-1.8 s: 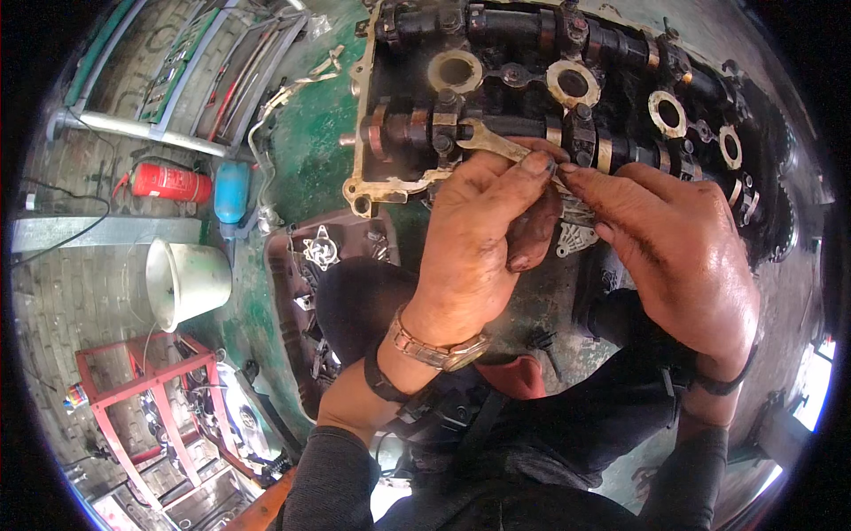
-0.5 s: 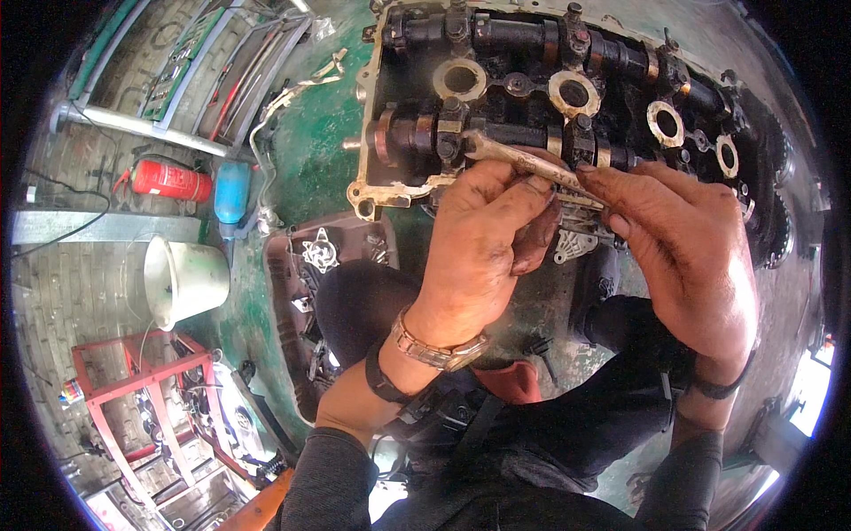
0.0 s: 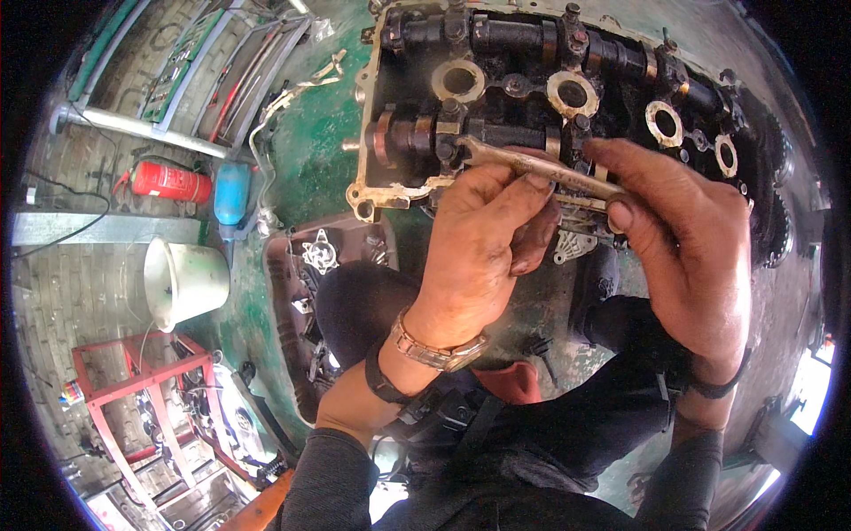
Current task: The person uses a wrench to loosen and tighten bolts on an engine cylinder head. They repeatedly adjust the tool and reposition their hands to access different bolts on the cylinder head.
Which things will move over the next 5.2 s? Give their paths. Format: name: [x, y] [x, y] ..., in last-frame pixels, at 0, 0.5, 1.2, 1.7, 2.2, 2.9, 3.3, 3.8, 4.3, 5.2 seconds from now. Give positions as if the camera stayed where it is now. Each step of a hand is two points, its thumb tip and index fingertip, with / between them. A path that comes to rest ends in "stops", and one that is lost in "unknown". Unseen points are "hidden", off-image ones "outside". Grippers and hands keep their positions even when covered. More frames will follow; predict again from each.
metal combination wrench: [552, 171] [547, 173] [543, 181] stops
left hand: [539, 167]/[553, 184] [539, 165]/[561, 177] [538, 165]/[560, 176] [536, 165]/[559, 172] stops
right hand: [628, 202]/[610, 148] [621, 215]/[603, 178] [608, 237]/[597, 196] [601, 242]/[583, 186] [598, 231]/[580, 176] [591, 238]/[574, 179] [593, 232]/[576, 179] [591, 232]/[573, 176] [585, 242]/[565, 177] [574, 247]/[551, 166]

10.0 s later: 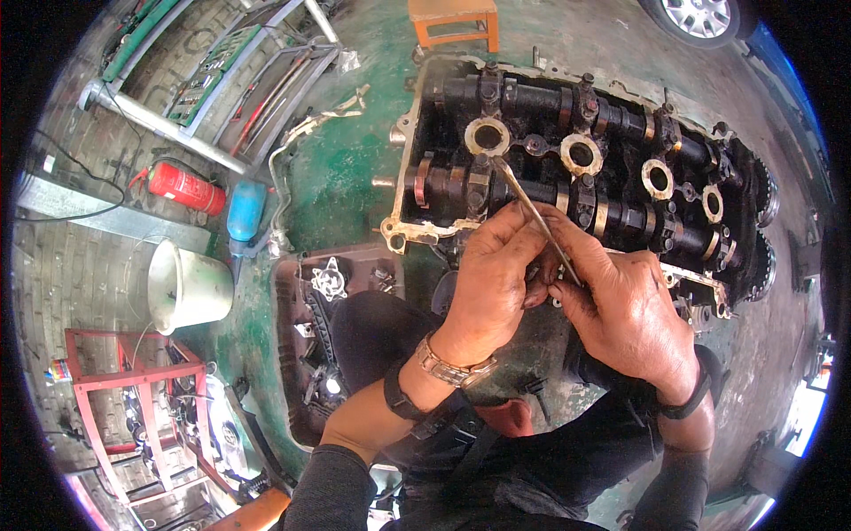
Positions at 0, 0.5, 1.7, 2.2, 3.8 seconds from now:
right hand: [566, 285]/[555, 221] [565, 285]/[554, 216] [566, 290]/[554, 216] [565, 291]/[554, 215] [587, 281]/[569, 229]

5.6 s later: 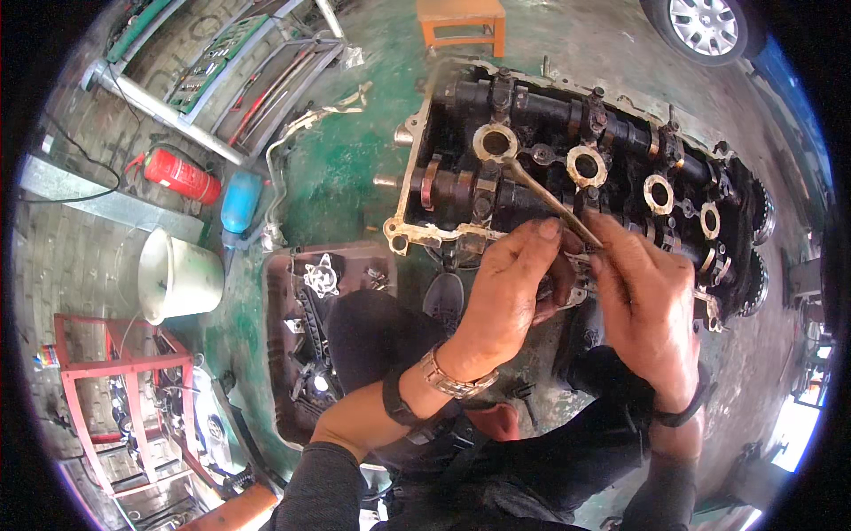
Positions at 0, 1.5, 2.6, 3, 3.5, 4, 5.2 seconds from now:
metal combination wrench: [565, 215] [585, 203] [579, 215] [595, 194] [587, 196] [584, 207] [576, 216]
left hand: [545, 216]/[577, 251] [520, 213]/[559, 207] [513, 209]/[557, 207] [510, 209]/[559, 208] [515, 210]/[557, 207] [512, 213]/[555, 211] [505, 208]/[551, 213]
right hand: [612, 258]/[603, 215] [633, 243]/[631, 197] [627, 256]/[619, 217] [634, 245]/[634, 201] [645, 243]/[633, 203] [635, 246]/[625, 207] [620, 253]/[623, 236]

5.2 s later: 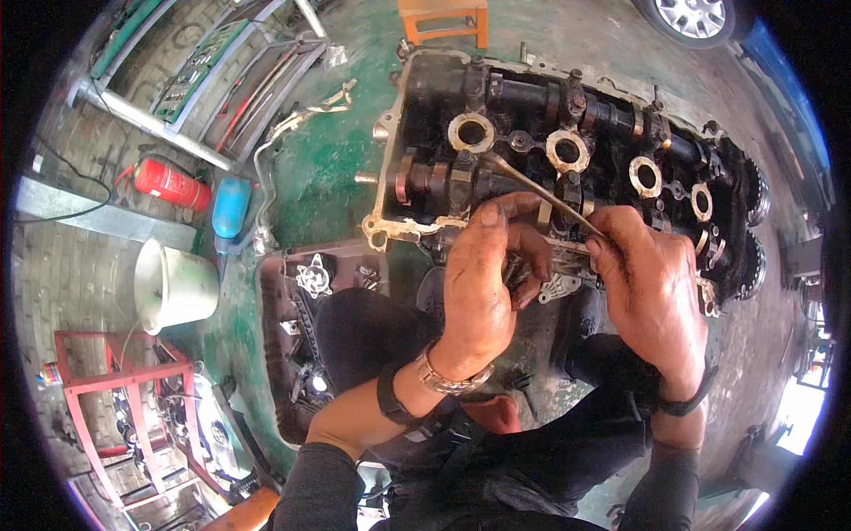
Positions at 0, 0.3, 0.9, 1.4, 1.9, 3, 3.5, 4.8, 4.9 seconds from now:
metal combination wrench: [558, 203] [560, 205] [564, 207] [589, 165] [566, 196] [566, 178] [564, 171] [557, 152] [557, 151]
left hand: [482, 199]/[533, 202] [482, 203]/[532, 202] [446, 199]/[535, 200] [425, 198]/[533, 196] [446, 196]/[541, 199] [502, 209]/[541, 176] [497, 207]/[537, 174] [501, 196]/[535, 160] [504, 196]/[538, 159]
right hand: [606, 239]/[608, 222] [611, 236]/[614, 218] [612, 233]/[611, 216] [627, 223]/[626, 204] [617, 225]/[612, 206] [618, 173]/[603, 177] [603, 174]/[597, 164] [582, 115]/[594, 116] [581, 111]/[595, 112]

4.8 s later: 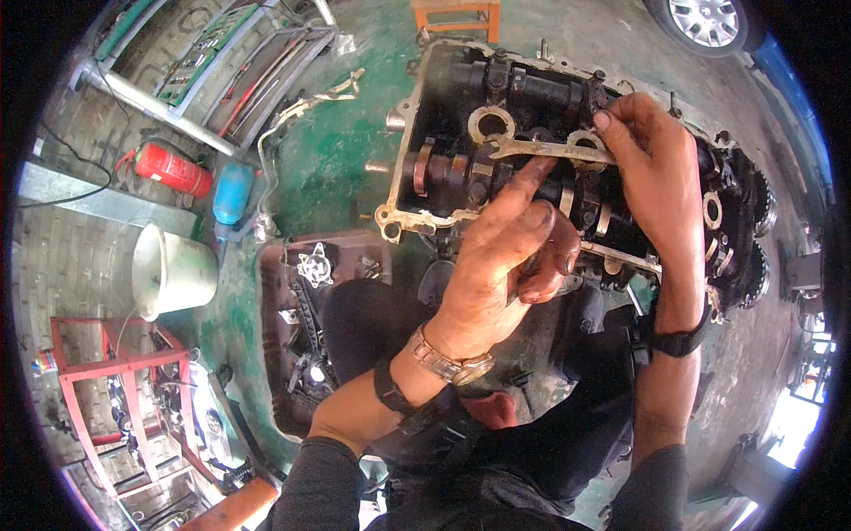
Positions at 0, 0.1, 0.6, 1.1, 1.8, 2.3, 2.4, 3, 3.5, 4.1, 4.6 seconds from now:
left hand: [523, 192]/[554, 157] [526, 192]/[556, 157] [522, 194]/[559, 159] [524, 194]/[557, 156] [496, 181]/[556, 156] [511, 191]/[561, 158] stops
right hand: [601, 116]/[612, 118] [601, 112]/[613, 114] [592, 102]/[623, 75] [586, 104]/[620, 70] [609, 149]/[616, 131] [613, 157]/[619, 157] [617, 158]/[621, 158] [615, 161]/[617, 162] [601, 152]/[603, 139] [602, 164]/[608, 146] [600, 154]/[597, 137]

